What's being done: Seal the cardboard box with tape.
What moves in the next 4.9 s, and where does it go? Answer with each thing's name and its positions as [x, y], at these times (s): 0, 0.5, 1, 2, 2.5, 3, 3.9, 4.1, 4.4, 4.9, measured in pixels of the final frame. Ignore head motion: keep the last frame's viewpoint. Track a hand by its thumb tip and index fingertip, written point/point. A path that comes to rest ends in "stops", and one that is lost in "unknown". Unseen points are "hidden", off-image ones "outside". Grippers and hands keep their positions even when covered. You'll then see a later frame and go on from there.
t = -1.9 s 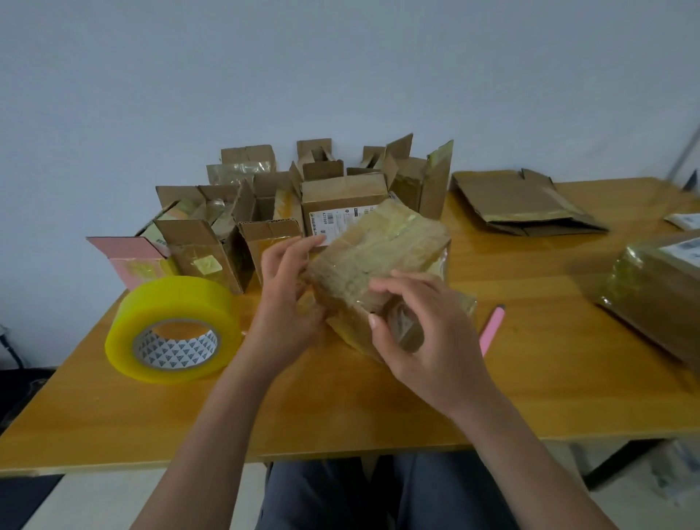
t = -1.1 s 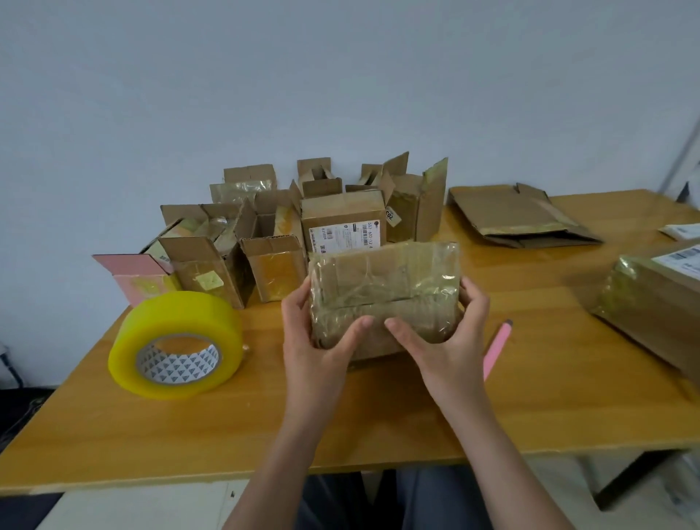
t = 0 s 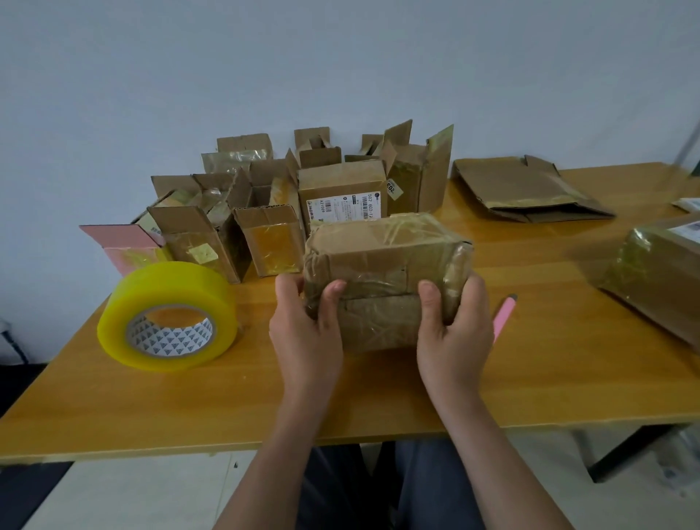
small taped cardboard box with label: [387, 282] [387, 279] [387, 281] [396, 271] [421, 253] [482, 218] [588, 152] [589, 158] [586, 148] [656, 169]
plain brown cardboard box: [527, 189] [527, 189] [527, 189] [527, 189] [527, 189] [527, 189] [527, 189] [527, 189] [527, 189] [513, 176]
left hand: [342, 281]/[315, 287] [371, 278]/[323, 271] [327, 296]/[338, 293] [340, 312]/[334, 281] [397, 289]/[375, 252] [455, 247]/[450, 217] [554, 157]/[562, 137] [552, 173]/[569, 149] [503, 191]/[510, 163] [445, 231]/[460, 202]
right hand: [417, 279]/[440, 286] [399, 268]/[435, 275] [451, 280]/[449, 313] [455, 283]/[459, 261] [440, 287]/[473, 241] [525, 240]/[555, 197] [641, 140]/[648, 123] [612, 163]/[649, 149] [573, 172]/[633, 115] [509, 217]/[498, 188]

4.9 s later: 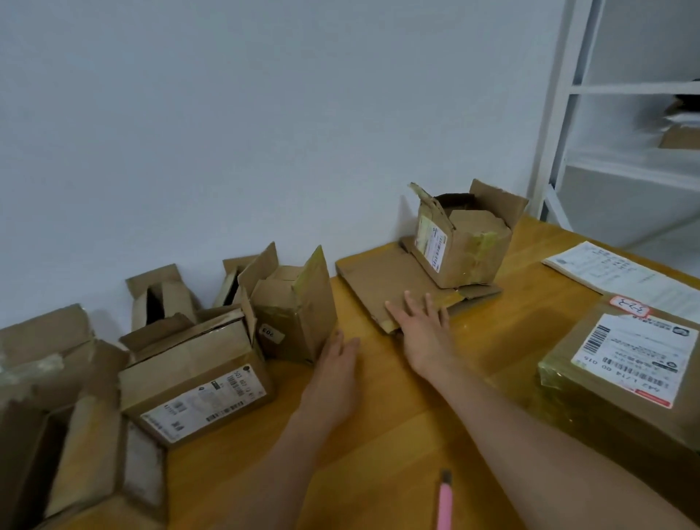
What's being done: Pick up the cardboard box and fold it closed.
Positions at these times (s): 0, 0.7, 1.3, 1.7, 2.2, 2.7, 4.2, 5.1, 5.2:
plain brown cardboard box: [399, 282] [384, 255] hidden hidden hidden hidden outside outside outside
left hand: [346, 370]/[354, 327] [358, 374]/[353, 317] [308, 476]/[306, 399] outside outside outside outside outside outside
right hand: [410, 327]/[389, 295] [419, 247]/[417, 238] [493, 280]/[466, 264] outside/[389, 276] [289, 513]/[349, 368] outside/[279, 442] [275, 508]/[206, 517] [331, 478]/[289, 505] [331, 480]/[289, 503]

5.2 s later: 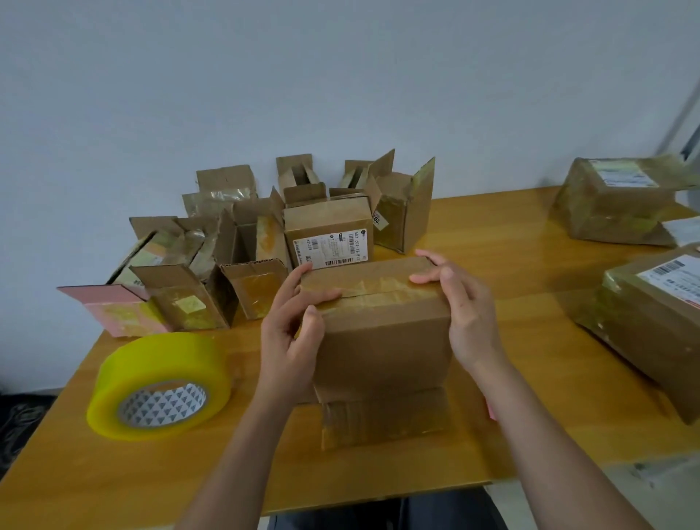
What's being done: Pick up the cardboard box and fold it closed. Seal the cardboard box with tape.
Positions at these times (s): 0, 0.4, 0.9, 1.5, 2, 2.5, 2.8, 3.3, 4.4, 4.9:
plain brown cardboard box: [377, 333] [376, 346] [372, 354] [384, 338] stops
yellow tape roll: [160, 386] [160, 386] [160, 386] [165, 385] [182, 374] [133, 312] [65, 200] [158, 41] [334, 221] [341, 234]
left hand: [317, 306]/[344, 293] [319, 296]/[344, 291] [328, 309]/[326, 268] [160, 388]/[85, 368] [161, 398]/[141, 370] [87, 342]/[77, 305] [33, 232]/[34, 201] [132, 91]/[151, 74] [308, 227]/[299, 202] [317, 247]/[300, 209]
right hand: [445, 265]/[409, 281] [446, 272]/[412, 272] [409, 284]/[419, 249] [195, 384]/[188, 326] [211, 387]/[220, 370] [173, 330]/[183, 328] [167, 231]/[186, 191] [304, 192]/[311, 178] [448, 253]/[435, 263] [472, 254]/[457, 268]

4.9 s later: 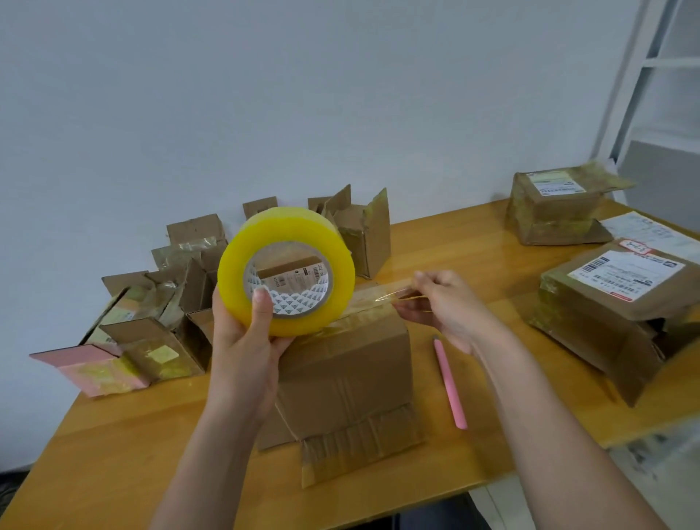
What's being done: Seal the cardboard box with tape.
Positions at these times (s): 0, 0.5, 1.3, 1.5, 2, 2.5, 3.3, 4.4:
yellow tape roll: [287, 272] [303, 277] [291, 272] [255, 278] [266, 291] [277, 284] [248, 298] [210, 343]
left hand: [262, 288]/[247, 255] [277, 292]/[255, 255] [264, 288]/[250, 261] [221, 286]/[201, 263] [266, 322]/[266, 313] [274, 318]/[275, 301] [261, 335]/[252, 307] [226, 386]/[219, 344]
right hand: [416, 274]/[404, 288] [390, 302]/[393, 326] [379, 307]/[370, 293] [390, 302]/[376, 290] [357, 323]/[371, 281] [364, 306]/[383, 264] [337, 336]/[384, 288] [293, 348]/[311, 312]

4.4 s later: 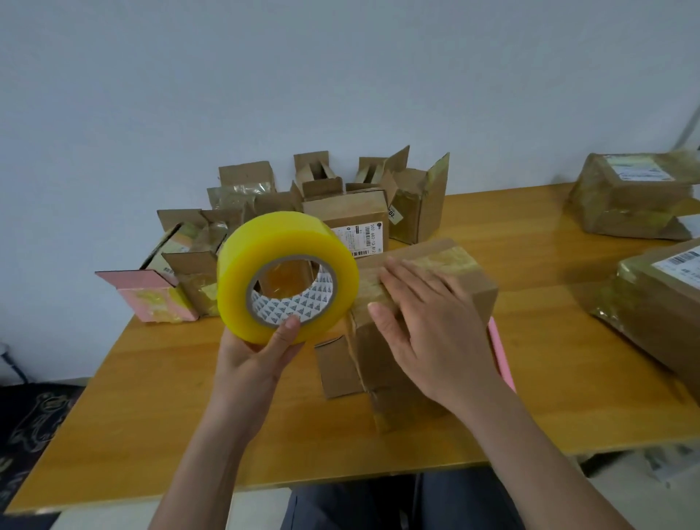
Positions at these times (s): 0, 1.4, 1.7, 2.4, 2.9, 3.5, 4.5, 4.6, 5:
plain brown cardboard box: [416, 322] [399, 297] [402, 294] [400, 290] [393, 285] stops
yellow tape roll: [287, 279] [304, 373] [312, 368] [301, 388] stops
pink utility knife: [501, 354] [501, 354] [501, 354] [501, 354] [486, 360] [474, 366] [387, 299] [389, 311] [426, 282]
left hand: [305, 321]/[285, 285] [324, 370]/[312, 315] [337, 312]/[322, 306] [331, 309]/[321, 305] [336, 309]/[344, 302] [337, 306]/[339, 306] [320, 307]/[325, 318] stops
right hand: [368, 295]/[377, 266] [369, 290]/[362, 257] [358, 281]/[369, 257] [342, 292]/[371, 264] [401, 260]/[400, 238] [493, 352]/[486, 347] [350, 286]/[370, 306] [355, 291]/[375, 313] [386, 270]/[390, 298]

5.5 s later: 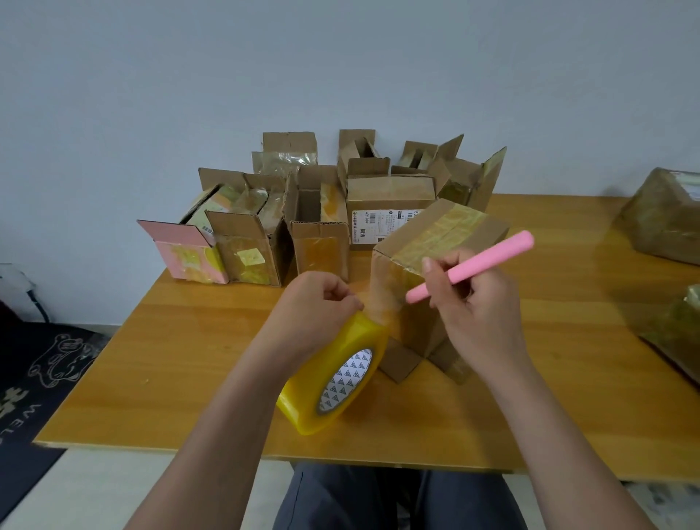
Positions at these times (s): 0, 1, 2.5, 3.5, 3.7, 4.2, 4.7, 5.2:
plain brown cardboard box: [435, 279] [435, 279] [435, 279] [428, 269] [420, 272] [427, 277] [436, 276] [433, 276]
yellow tape roll: [334, 374] [330, 379] [210, 323] [237, 316] stops
pink utility knife: [468, 268] hidden [492, 358] stops
left hand: [362, 292]/[363, 302] [350, 293]/[354, 298] [176, 324]/[209, 267] [405, 254]/[403, 243] [373, 226]/[382, 249] [394, 224]/[392, 248] [388, 238]/[390, 246] [416, 250]/[383, 252]
right hand: [418, 260]/[421, 278] [456, 326]/[448, 311] [278, 330]/[285, 338] [467, 236]/[447, 223] [448, 250]/[429, 239] [456, 225]/[499, 212] [523, 257]/[523, 231] [508, 259]/[514, 233]

